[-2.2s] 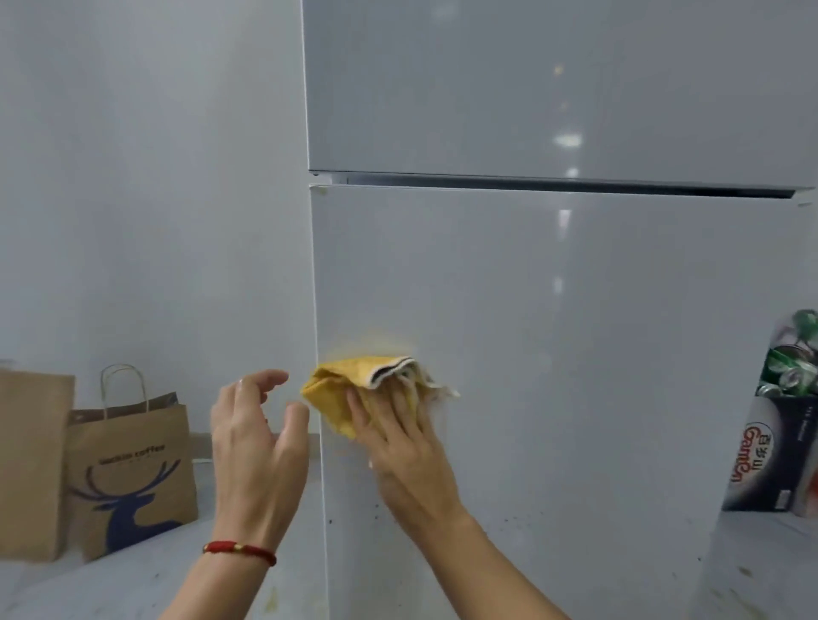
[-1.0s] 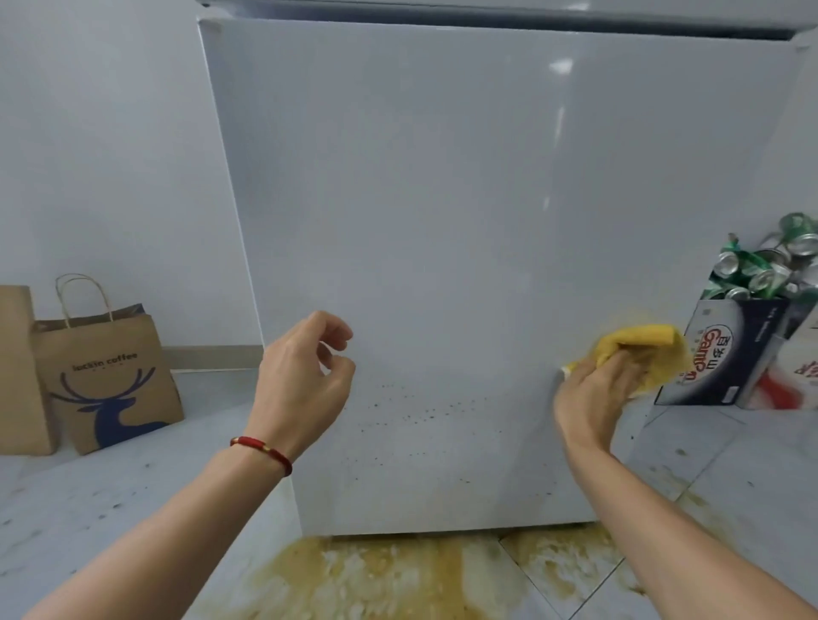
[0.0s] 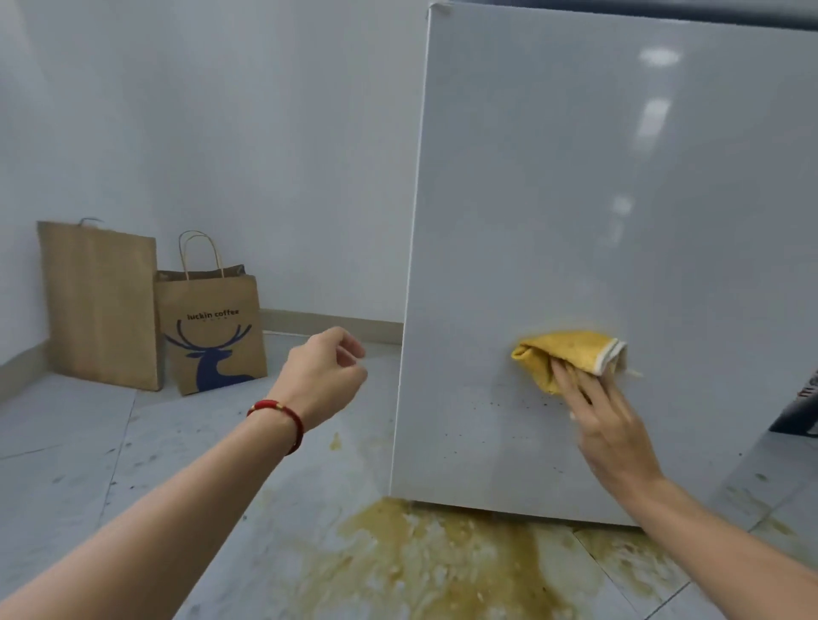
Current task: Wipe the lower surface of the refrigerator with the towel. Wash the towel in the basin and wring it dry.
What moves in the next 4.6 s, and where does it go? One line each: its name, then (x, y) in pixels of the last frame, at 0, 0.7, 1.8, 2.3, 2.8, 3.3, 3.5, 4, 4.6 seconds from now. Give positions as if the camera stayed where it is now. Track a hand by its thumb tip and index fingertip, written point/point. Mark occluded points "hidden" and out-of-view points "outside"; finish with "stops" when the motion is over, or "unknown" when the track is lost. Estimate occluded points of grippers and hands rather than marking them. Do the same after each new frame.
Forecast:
yellow towel with white trim: (570, 358) outside hidden hidden hidden hidden hidden hidden hidden
left hand: (351, 367)/(362, 357) outside unknown
right hand: (604, 407)/(561, 351) outside unknown

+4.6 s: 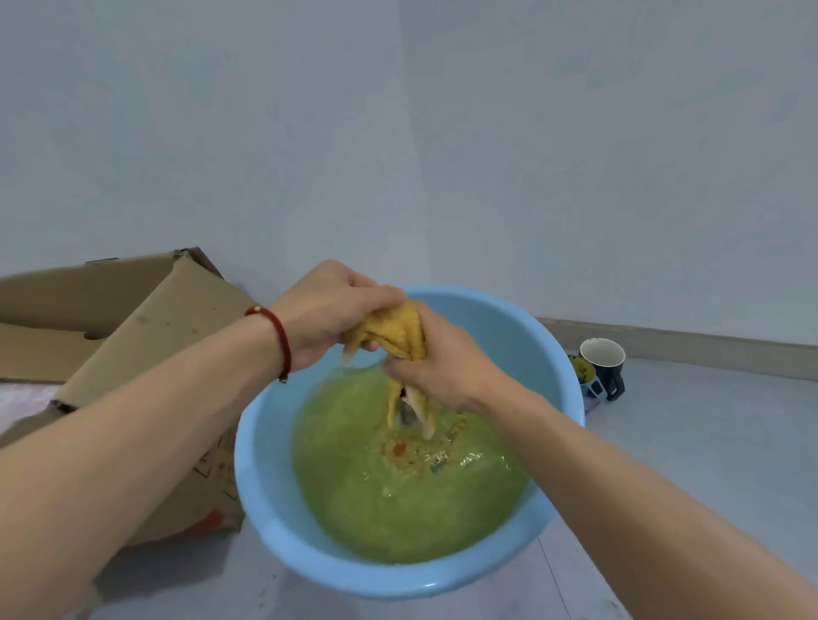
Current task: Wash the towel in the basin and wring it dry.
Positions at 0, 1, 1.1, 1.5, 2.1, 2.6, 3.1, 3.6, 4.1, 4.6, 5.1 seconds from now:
yellow towel with white trim: (399, 340) (417, 396) (402, 393) (401, 385) (395, 395) (407, 400) (437, 378) outside hidden hidden hidden
left hand: (406, 292)/(396, 320) (390, 368)/(398, 363) (380, 390)/(384, 387) (380, 406)/(370, 399) (385, 383)/(372, 379) (419, 445)/(396, 425) (423, 408)/(414, 390) outside unknown
right hand: (380, 367)/(388, 333) (368, 383)/(383, 404) (388, 430)/(413, 420) (382, 422)/(405, 383) (400, 420)/(404, 416) (412, 393)/(403, 375) (439, 411)/(441, 368) outside unknown

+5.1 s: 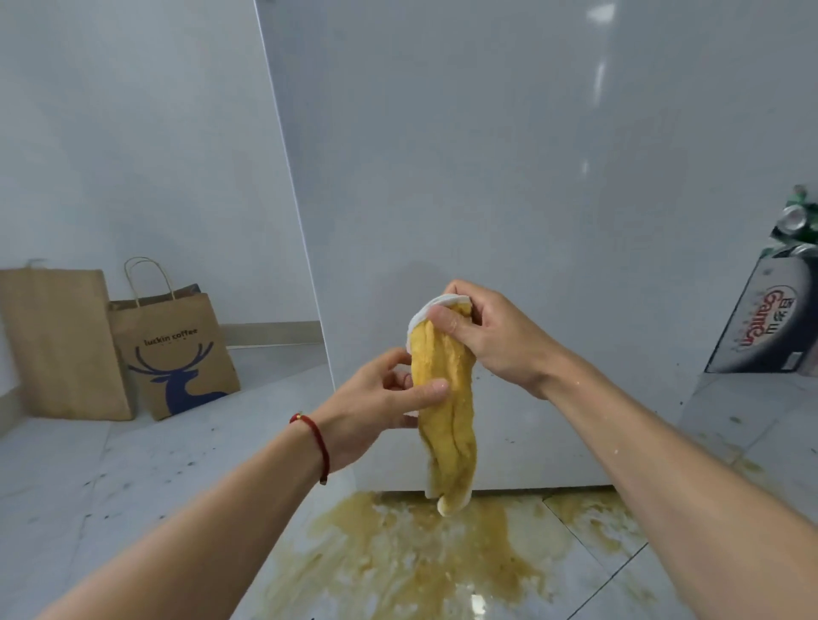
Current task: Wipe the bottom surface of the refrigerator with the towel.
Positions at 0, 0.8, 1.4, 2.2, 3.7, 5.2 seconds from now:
yellow towel with white trim: (444, 396) (481, 467) (493, 444) (387, 354) (604, 376) (369, 422)
left hand: (448, 383)/(441, 366) (461, 444)/(436, 390) (451, 417)/(458, 407) (294, 425)/(296, 402) (456, 397)/(468, 365) (299, 456)/(306, 440)
right hand: (428, 309)/(438, 329) (505, 434)/(512, 399) (547, 357)/(487, 396) (382, 375)/(349, 340) (580, 369)/(635, 363) (390, 442)/(339, 431)

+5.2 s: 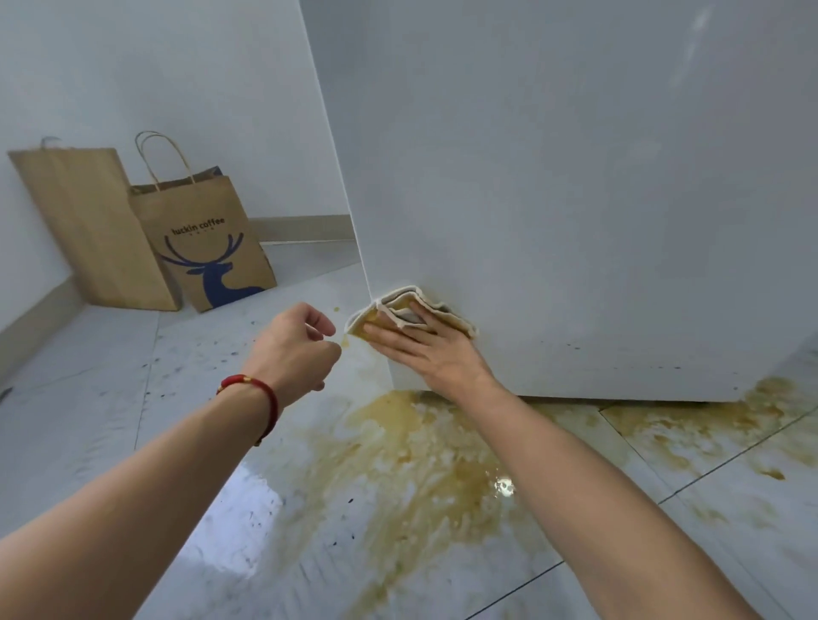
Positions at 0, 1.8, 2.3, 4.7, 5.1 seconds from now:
yellow towel with white trim: (406, 320) (424, 366) (677, 352) (475, 374) (778, 281)
left hand: (324, 351)/(331, 333) (288, 364)/(265, 321) (453, 376)/(487, 365) (370, 390)/(384, 380) (514, 336)/(548, 320)
right hand: (430, 342)/(372, 328) (442, 371)/(449, 370) (671, 336)/(705, 358) (495, 377)/(505, 361) (746, 260)/(807, 263)

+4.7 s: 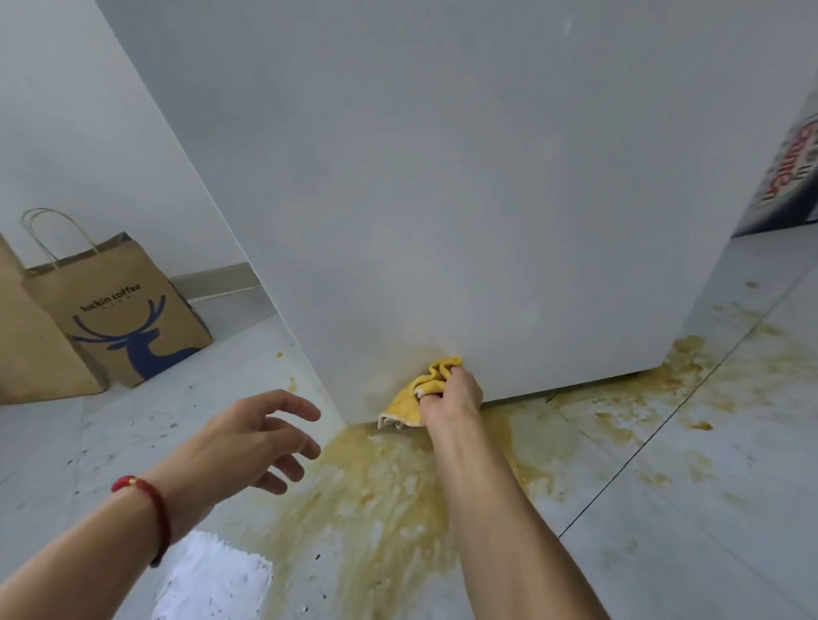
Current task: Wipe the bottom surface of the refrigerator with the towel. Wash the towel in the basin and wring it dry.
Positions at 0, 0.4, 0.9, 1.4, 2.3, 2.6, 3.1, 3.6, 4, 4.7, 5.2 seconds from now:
yellow towel with white trim: (422, 391) (664, 251) (414, 372) (88, 505) hidden hidden hidden hidden hidden hidden hidden
left hand: (306, 436)/(319, 422) (433, 353)/(460, 331) (377, 363)/(384, 370) (30, 537)/(51, 519) unknown
right hand: (443, 390)/(447, 372) (632, 237)/(684, 230) (422, 382)/(428, 323) (134, 456)/(108, 467) unknown

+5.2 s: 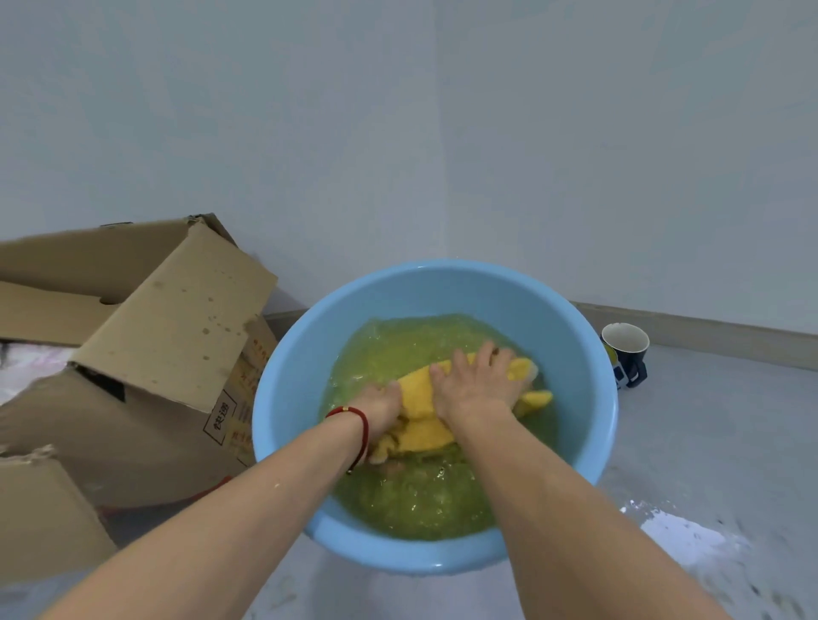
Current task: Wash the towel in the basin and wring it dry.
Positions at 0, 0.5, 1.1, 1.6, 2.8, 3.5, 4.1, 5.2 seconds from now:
yellow towel with white trim: (432, 407) (421, 397) (423, 316) (441, 334) (451, 379) (426, 414) (461, 391) (458, 401)
left hand: (403, 377)/(396, 402) (417, 352)/(419, 383) (419, 281)/(425, 291) (457, 382)/(463, 357) (417, 358)/(424, 362) (431, 456)/(418, 441) (444, 350)/(457, 347) (464, 443)/(466, 436)
right hand: (439, 364)/(464, 358) (426, 349)/(438, 368) (419, 330)/(422, 305) (480, 303)/(475, 310) (463, 349)/(435, 364) (435, 421)/(431, 396) (432, 427)/(403, 392) (466, 385)/(445, 357)

